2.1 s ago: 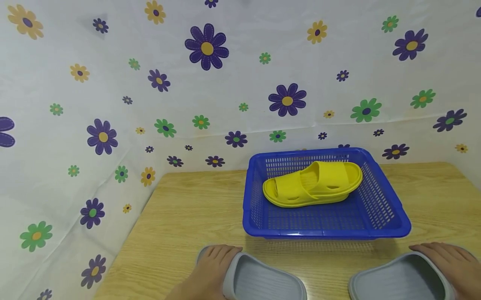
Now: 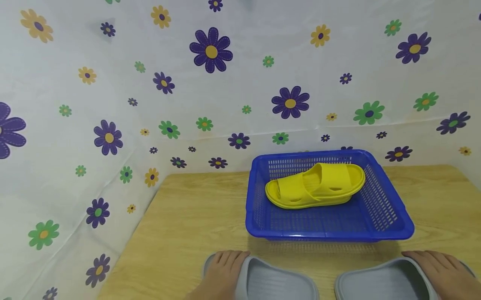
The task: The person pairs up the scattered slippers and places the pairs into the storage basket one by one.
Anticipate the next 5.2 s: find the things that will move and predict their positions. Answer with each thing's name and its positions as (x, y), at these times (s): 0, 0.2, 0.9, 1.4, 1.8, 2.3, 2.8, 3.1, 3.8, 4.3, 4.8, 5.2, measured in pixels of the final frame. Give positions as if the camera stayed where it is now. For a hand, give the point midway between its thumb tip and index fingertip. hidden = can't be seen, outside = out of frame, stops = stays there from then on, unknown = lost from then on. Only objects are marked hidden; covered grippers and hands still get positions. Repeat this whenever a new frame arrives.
gray slipper: (260, 281) (261, 281) (264, 279) (266, 280) (266, 280) (265, 281) (262, 279) (260, 278) (258, 274) (256, 268) (257, 259) (263, 258)
gray slipper: (401, 281) (400, 281) (395, 280) (393, 281) (393, 281) (396, 283) (399, 281) (401, 280) (408, 278) (412, 273) (414, 263) (408, 259)
left hand: (244, 269) (245, 270) (248, 269) (250, 268) (248, 267) (249, 271) (245, 270) (243, 270) (240, 267) (241, 259) (241, 252) (246, 251)
right hand: (385, 272) (385, 272) (379, 273) (378, 273) (380, 270) (384, 277) (393, 273) (389, 277) (398, 272) (400, 268) (402, 257) (398, 255)

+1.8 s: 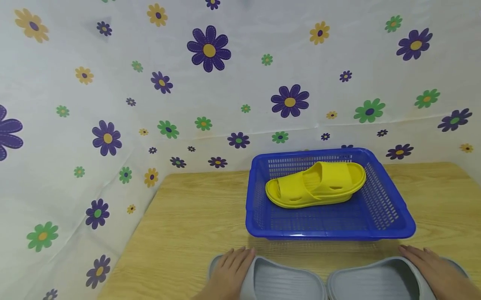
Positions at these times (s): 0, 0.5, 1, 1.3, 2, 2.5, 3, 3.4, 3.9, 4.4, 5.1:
gray slipper: (266, 280) (265, 281) (263, 279) (260, 278) (258, 274) (256, 268) (257, 259) (263, 259) (265, 257) (272, 255) (282, 254)
gray slipper: (394, 280) (397, 282) (400, 280) (402, 279) (409, 277) (413, 273) (415, 263) (409, 259) (403, 256) (395, 251) (379, 247)
left hand: (248, 267) (249, 271) (245, 271) (243, 270) (240, 267) (241, 260) (241, 252) (246, 251) (250, 249) (258, 248) (269, 249)
right hand: (380, 269) (385, 276) (394, 272) (390, 277) (399, 272) (401, 268) (403, 256) (399, 254) (391, 250) (381, 246) (369, 241)

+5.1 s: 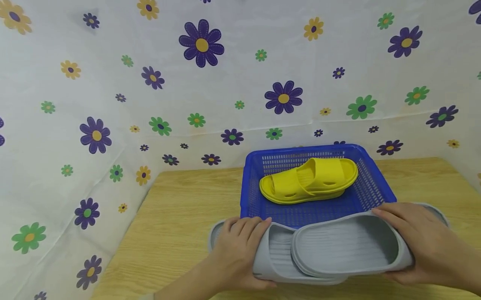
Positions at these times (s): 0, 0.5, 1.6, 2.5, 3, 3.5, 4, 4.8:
gray slipper: (277, 251) (277, 249) (279, 249) (278, 244) (281, 243) (285, 239) (287, 239) (291, 242)
gray slipper: (371, 241) (359, 237) (346, 240) (341, 238) stops
left hand: (264, 245) (268, 243) (275, 240) (273, 237) (277, 235) (281, 231) (273, 234) (269, 239)
right hand: (361, 236) (350, 234) (336, 235) (349, 229) (346, 228) (346, 227) (352, 230) (350, 231)

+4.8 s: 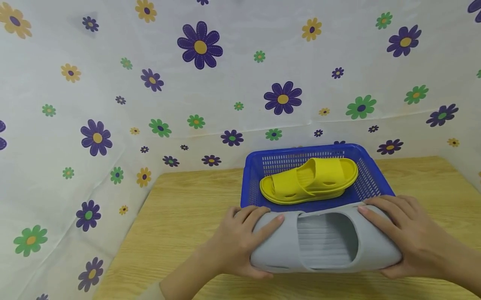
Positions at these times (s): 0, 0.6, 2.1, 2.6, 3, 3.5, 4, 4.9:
gray slipper: (291, 243) (295, 239) (293, 226) (291, 219) (290, 213) (287, 203) (289, 196) hidden
gray slipper: (342, 238) (339, 235) (329, 222) (325, 214) (321, 205) (317, 195) (316, 188) hidden
left hand: (269, 240) (274, 238) (279, 222) (276, 215) (273, 209) (270, 200) (272, 193) unknown
right hand: (350, 232) (340, 231) (327, 220) (332, 219) (341, 220) (349, 223) (352, 231) unknown

